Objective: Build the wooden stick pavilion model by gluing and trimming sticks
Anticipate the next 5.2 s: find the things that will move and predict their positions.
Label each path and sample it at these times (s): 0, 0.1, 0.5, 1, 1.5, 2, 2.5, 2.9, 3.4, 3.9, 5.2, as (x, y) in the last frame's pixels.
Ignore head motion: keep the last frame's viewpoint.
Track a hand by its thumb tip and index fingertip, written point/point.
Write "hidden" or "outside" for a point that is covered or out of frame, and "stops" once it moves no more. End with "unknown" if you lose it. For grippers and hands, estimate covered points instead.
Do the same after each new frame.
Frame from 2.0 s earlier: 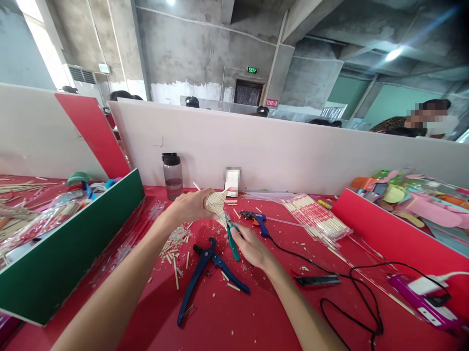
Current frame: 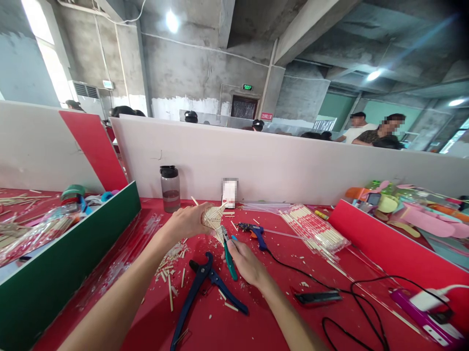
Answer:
green-handled cutting pliers: (229, 255) (230, 255) (232, 255) (231, 244) (231, 254) (231, 253) (231, 254) (230, 254) (229, 252) (229, 257) (236, 256)

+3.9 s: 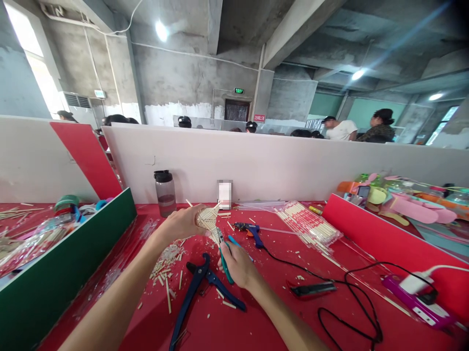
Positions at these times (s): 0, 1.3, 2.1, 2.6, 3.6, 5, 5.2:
wooden stick pavilion model: (208, 219) hidden (196, 228) (211, 227) (220, 226) (215, 220) (214, 225)
green-handled cutting pliers: (224, 255) (231, 254) (229, 254) (236, 265) stops
right hand: (223, 241)/(219, 258) (229, 238)/(224, 249) (229, 258)/(231, 246) (221, 238)/(218, 235) (224, 237)/(219, 238) (222, 237)/(225, 225) (224, 235)/(224, 223)

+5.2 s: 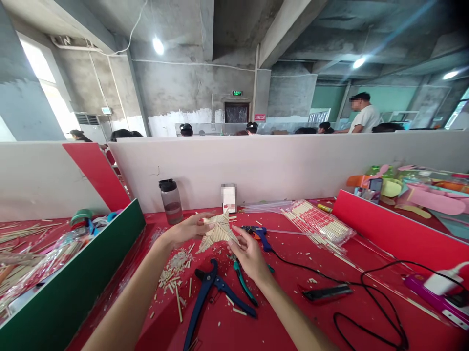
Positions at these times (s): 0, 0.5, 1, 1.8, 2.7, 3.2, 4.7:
wooden stick pavilion model: (219, 231) (220, 229) (220, 231) (215, 231) (198, 227) (200, 226) (215, 229)
green-handled cutting pliers: (242, 272) (242, 272) (242, 272) (242, 272) (241, 269) (241, 261) (235, 256)
left hand: (215, 227)/(217, 216) (189, 223)/(195, 217) (206, 234)/(207, 232) (208, 226)/(211, 218) (192, 225)/(192, 223) (192, 223)/(199, 222) (208, 219)/(212, 220)
right hand: (230, 240)/(230, 228) (232, 229)/(229, 219) (234, 230)/(231, 221) (226, 226)/(222, 219) (236, 276)/(243, 251) (243, 266)/(241, 256) (245, 251)/(243, 251)

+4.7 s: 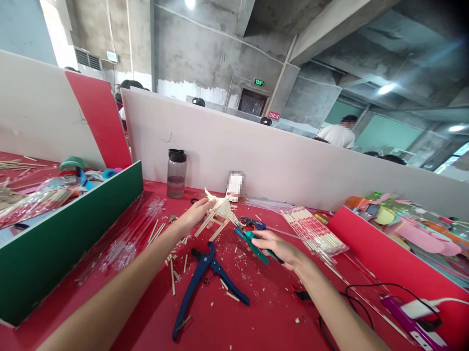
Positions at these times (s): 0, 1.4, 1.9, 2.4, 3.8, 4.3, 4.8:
right hand: (251, 241)/(245, 240) (247, 242)/(245, 252) (244, 239)/(242, 248) (244, 239)/(242, 248) stops

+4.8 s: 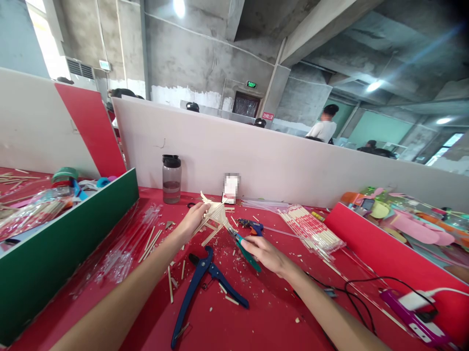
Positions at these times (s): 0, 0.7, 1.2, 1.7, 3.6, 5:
green-handled cutting pliers: (245, 248) (245, 248) (240, 253) (246, 273) (244, 243) (243, 248)
right hand: (240, 240)/(239, 247) (241, 242)/(239, 249) (238, 268)/(242, 251) (246, 280)/(246, 278) (241, 252)/(241, 253) (237, 249)/(243, 263)

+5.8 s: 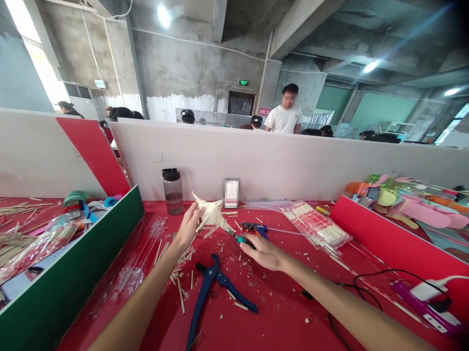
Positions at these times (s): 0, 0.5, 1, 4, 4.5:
wooden stick pavilion model: (211, 214) (211, 216) (212, 219) (246, 211) (247, 216)
green-handled cutting pliers: (242, 240) (241, 242) (242, 243) (221, 239) (218, 239)
left hand: (202, 208)/(198, 203) (201, 210)/(200, 206) (207, 210)/(206, 216) (212, 251)/(212, 250) (211, 244)/(210, 243)
right hand: (240, 243)/(237, 244) (238, 244)/(241, 251) (237, 246)/(240, 253) (227, 235)/(208, 237) (224, 231)/(208, 232)

